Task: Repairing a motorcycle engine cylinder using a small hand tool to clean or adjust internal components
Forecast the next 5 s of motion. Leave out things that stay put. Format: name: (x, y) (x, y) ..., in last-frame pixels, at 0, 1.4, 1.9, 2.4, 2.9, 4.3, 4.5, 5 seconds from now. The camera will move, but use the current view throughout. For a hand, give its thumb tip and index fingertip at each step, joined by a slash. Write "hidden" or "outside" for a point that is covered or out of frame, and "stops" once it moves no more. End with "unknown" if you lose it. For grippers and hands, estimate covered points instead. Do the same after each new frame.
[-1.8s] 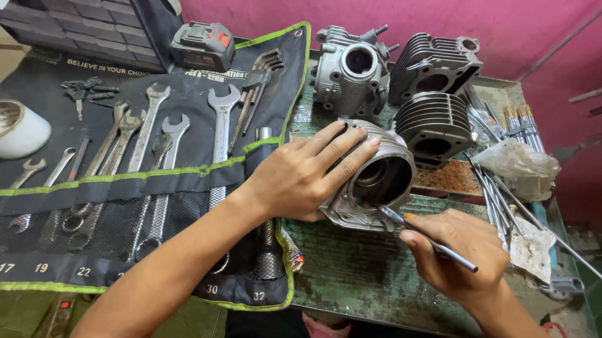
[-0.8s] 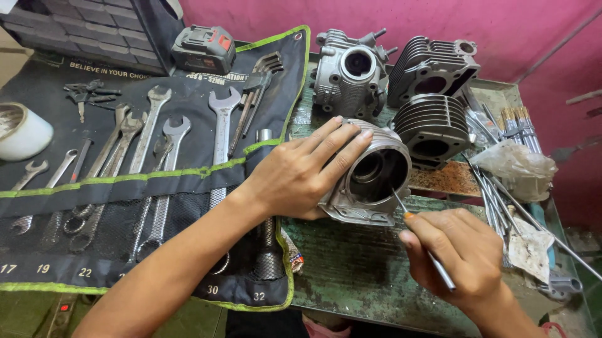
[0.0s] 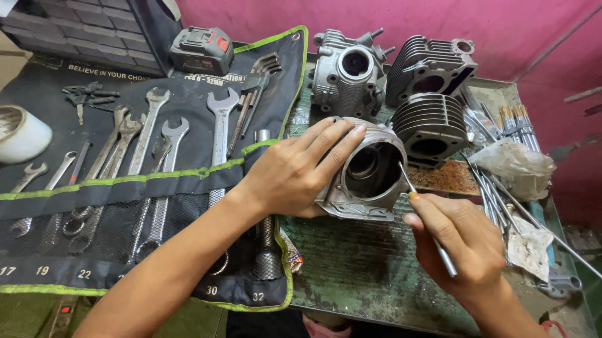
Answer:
thin silver-handled brush: (427, 219) (427, 213) (427, 224) (408, 239) (423, 215) (428, 215) (425, 228) (404, 231)
right hand: (413, 217)/(413, 198) (415, 211)/(415, 192) (412, 220)/(411, 203) (395, 237)/(390, 223) (413, 215)/(411, 195) (419, 209)/(414, 192) (414, 221)/(410, 206) (396, 234)/(384, 213)

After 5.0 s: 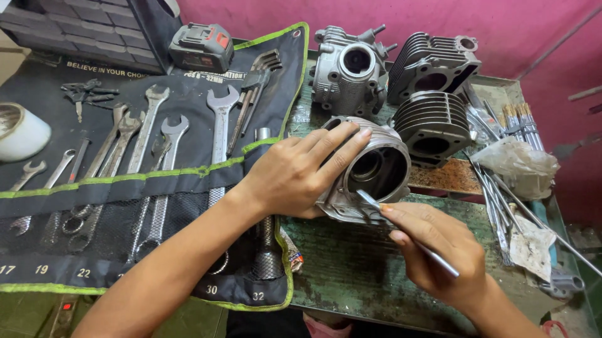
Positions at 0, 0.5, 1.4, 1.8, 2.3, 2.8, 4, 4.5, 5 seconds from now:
thin silver-handled brush: (406, 232) (413, 221) (433, 228) (426, 214) (424, 217) (427, 226) (434, 223) (431, 220) (432, 214)
right hand: (398, 234)/(386, 213) (406, 226)/(396, 204) (424, 222)/(419, 207) (419, 214)/(413, 193) (414, 214)/(410, 195) (415, 221)/(410, 203) (424, 217)/(419, 202) (423, 217)/(418, 202) (422, 210)/(418, 193)

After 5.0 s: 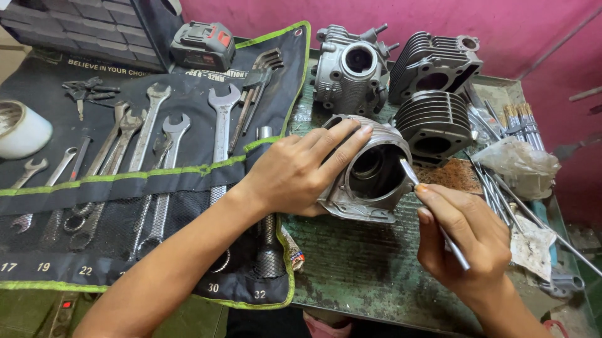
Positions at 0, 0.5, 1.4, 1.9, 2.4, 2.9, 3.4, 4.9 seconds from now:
thin silver-handled brush: (434, 213) (432, 219) (438, 224) (435, 213) (430, 219) (434, 227) (432, 217) (429, 217)
right hand: (424, 209)/(421, 193) (422, 214)/(418, 197) (430, 219)/(425, 203) (425, 208)/(422, 194) (421, 215)/(415, 198) (423, 222)/(418, 205) (423, 214)/(417, 197) (419, 215)/(415, 194)

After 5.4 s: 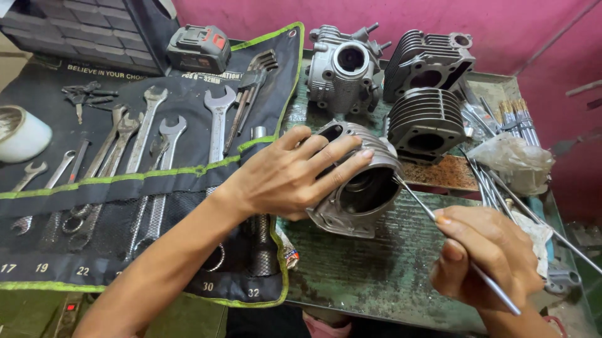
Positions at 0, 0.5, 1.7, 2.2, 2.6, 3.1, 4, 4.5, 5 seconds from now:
silver cylinder head with large round opening: (354, 180) (359, 154) (375, 158) (374, 157) (375, 160) stops
thin silver-handled brush: (456, 244) (486, 245) (445, 176) (445, 180) (449, 178) (445, 193) (441, 191) (442, 193) (436, 188)
left hand: (331, 172)/(366, 152) (342, 199)/(375, 110) (365, 194)/(388, 115) (358, 194)/(381, 116) (358, 197)/(382, 120) (358, 196)/(383, 119) (358, 200)/(384, 123) stops
right hand: (455, 244)/(445, 220) (488, 250)/(476, 226) (435, 174)/(432, 170) (438, 183)/(429, 168) (441, 184)/(432, 163) (435, 194)/(423, 186) (432, 192)/(423, 177) (433, 196)/(424, 180) (432, 194)/(422, 172)

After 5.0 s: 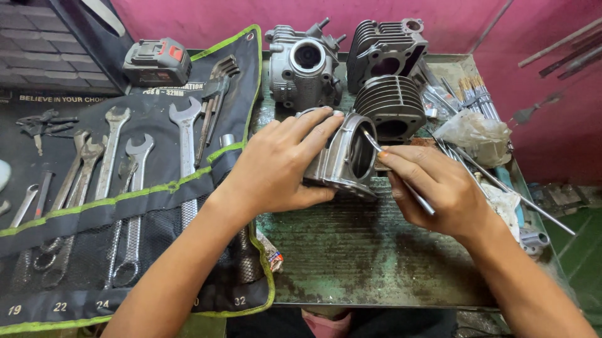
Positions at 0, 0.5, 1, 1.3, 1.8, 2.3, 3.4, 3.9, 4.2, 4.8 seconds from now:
thin silver-handled brush: (398, 172) (405, 178) (405, 177) (407, 178) (408, 171) (408, 181) (413, 170) (416, 180) (414, 178) (413, 172)
right hand: (395, 178)/(382, 158) (396, 182)/(387, 167) (397, 178)/(389, 166) (399, 182)/(391, 168) (400, 172)/(392, 159) (399, 179)/(389, 173) (405, 169)/(396, 161) (404, 175)/(398, 175) (402, 172)/(397, 172) (400, 169)/(399, 167)

